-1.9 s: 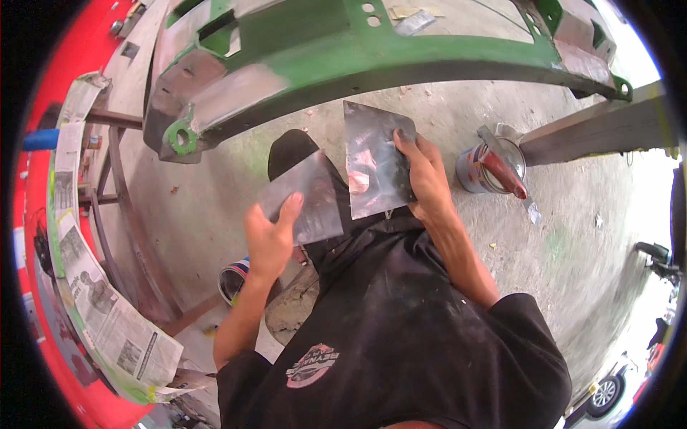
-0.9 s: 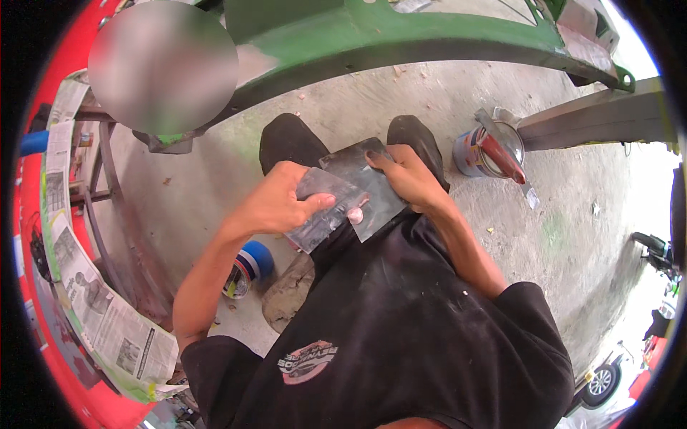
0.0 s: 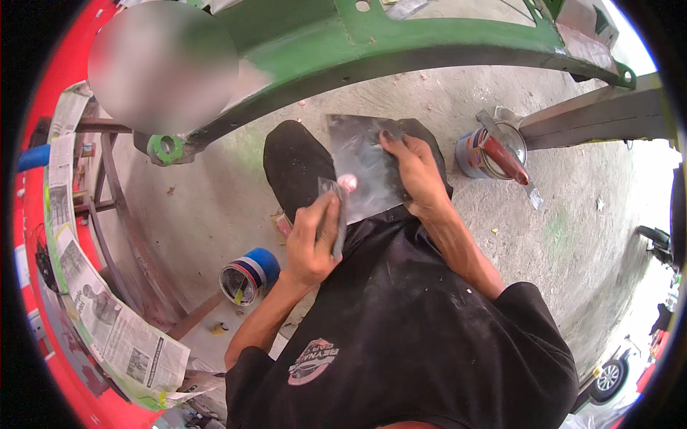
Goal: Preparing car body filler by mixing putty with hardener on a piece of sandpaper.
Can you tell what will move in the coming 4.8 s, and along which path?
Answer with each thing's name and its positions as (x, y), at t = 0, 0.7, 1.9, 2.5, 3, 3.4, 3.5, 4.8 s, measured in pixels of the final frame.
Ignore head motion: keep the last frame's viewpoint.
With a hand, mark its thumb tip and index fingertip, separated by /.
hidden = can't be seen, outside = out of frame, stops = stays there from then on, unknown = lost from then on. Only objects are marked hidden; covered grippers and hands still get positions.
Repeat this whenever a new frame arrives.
gray metal putty spreader: (334, 214) (313, 204) (334, 189) (347, 209) (314, 191) (306, 200) stops
dark metal mixing sheet: (367, 166) (374, 148) (375, 163) (377, 148) (385, 149) (373, 177) (373, 179) (376, 158)
left hand: (335, 226)/(340, 202) (315, 219)/(315, 213) (309, 208)/(337, 180) (342, 220)/(354, 190) (314, 197)/(314, 181) (306, 193)/(306, 186) (315, 194)/(314, 187) (309, 218)/(316, 182)
right hand: (384, 132)/(372, 151) (395, 123)/(384, 141) (389, 139)/(390, 155) (395, 128)/(383, 143) (405, 122)/(388, 134) (387, 146)/(383, 159) (385, 149)/(383, 161) (396, 129)/(385, 147)

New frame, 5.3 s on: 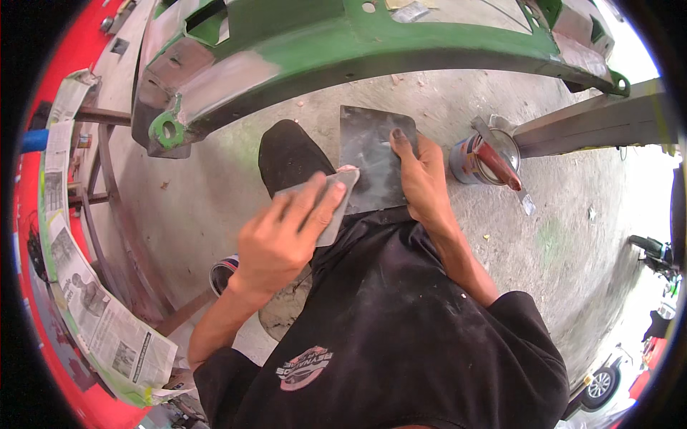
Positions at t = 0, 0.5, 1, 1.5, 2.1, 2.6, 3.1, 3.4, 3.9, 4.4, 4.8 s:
gray metal putty spreader: (320, 204) (324, 190) (300, 200) (270, 186) (332, 210) (291, 195) (322, 206) (283, 185) (322, 217) (317, 212) (319, 194)
dark metal mixing sheet: (377, 159) (367, 165) (365, 168) (367, 156) (362, 186) (360, 175) (366, 151) (372, 150) (377, 142) (370, 153) (364, 165)
left hand: (313, 222)/(333, 189) (301, 207)/(329, 173) (309, 209)/(315, 194) (283, 202)/(280, 170) (328, 218)/(330, 211) (298, 198)/(300, 187) (317, 213)/(310, 185) (264, 189)/(272, 186) (321, 218)/(325, 198) (310, 227)/(340, 196) (302, 207)/(332, 178)
right hand: (396, 132)/(390, 153) (383, 137)/(379, 152) (380, 138)/(378, 154) (386, 125)/(374, 140) (365, 156)/(368, 172) (370, 148)/(368, 161) (385, 123)/(374, 137) (392, 125)/(380, 142) (402, 115)/(387, 131) (391, 127)/(382, 143) (379, 137)/(377, 147)

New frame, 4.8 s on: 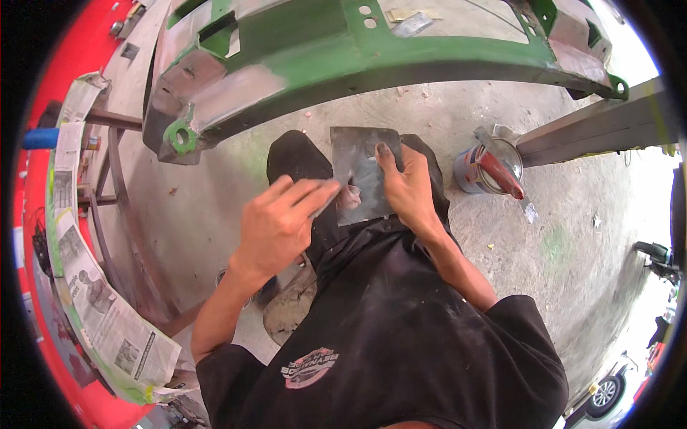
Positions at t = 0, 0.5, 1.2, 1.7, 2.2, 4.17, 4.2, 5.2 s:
gray metal putty spreader: (323, 202) (328, 213) (328, 200) (338, 228) (339, 208) (314, 206) (297, 201) (334, 239)
left hand: (306, 215)/(335, 187) (327, 216)/(329, 187) (310, 205)/(327, 193) (339, 217)/(341, 214) (337, 217)/(347, 193) (311, 214)/(307, 200) (298, 211)/(296, 201) (332, 224)/(332, 222)
right hand: (381, 147)/(379, 157) (382, 139)/(372, 153) (370, 151)/(370, 167) (376, 158)/(381, 170) (383, 138)/(372, 151) (387, 133)/(375, 152) (388, 133)/(377, 152) (369, 163)/(371, 174)

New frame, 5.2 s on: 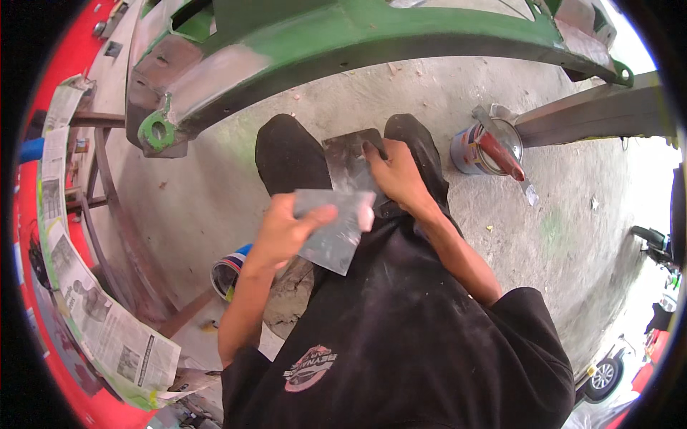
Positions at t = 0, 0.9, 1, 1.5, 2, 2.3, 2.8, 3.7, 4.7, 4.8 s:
gray metal putty spreader: (331, 227) (284, 187) (290, 192) (283, 198) (322, 196) (325, 184) (311, 210) (330, 186) (327, 213) (320, 207)
dark metal mixing sheet: (357, 169) (372, 152) (367, 151) (378, 137) (362, 156) (361, 161) (360, 149) (365, 155) (355, 154) (364, 154)
left hand: (328, 212)/(329, 210) (276, 192)/(280, 189) (286, 202)/(288, 200) (292, 214)/(291, 193) (308, 223)/(339, 190) (306, 202)/(329, 175) (323, 210)/(322, 181) (310, 210)/(329, 177) (330, 225)/(339, 200) (321, 222)/(330, 194)
right hand: (365, 146)/(368, 157) (390, 121)/(380, 140) (390, 122)/(378, 139) (403, 108)/(388, 125) (380, 126)/(376, 143) (376, 130)/(374, 144) (379, 120)/(370, 137) (382, 129)/(381, 149) (374, 128)/(363, 142) (379, 127)/(369, 141)

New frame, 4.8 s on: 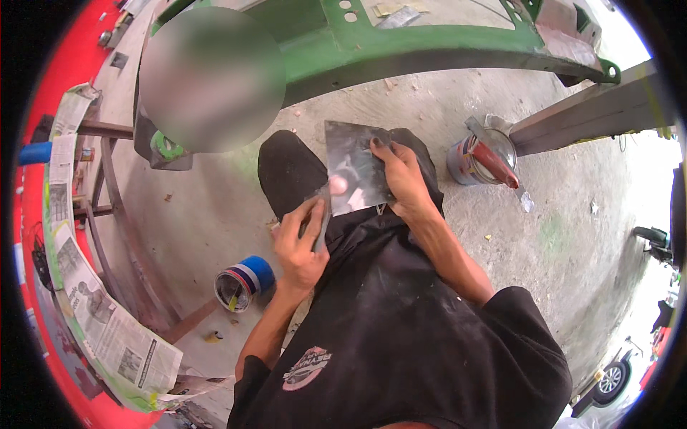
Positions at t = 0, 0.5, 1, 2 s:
gray metal putty spreader: (317, 217) (328, 196) (339, 237) (143, 55)
dark metal mixing sheet: (359, 166) (357, 173) (352, 171) (389, 163)
left hand: (318, 231)/(326, 204) (314, 202)/(326, 187) (332, 219)/(336, 214) (136, 43)/(140, 35)
right hand: (372, 141)/(363, 154) (369, 143)/(367, 157) (362, 149)/(365, 158) (397, 146)/(391, 150)

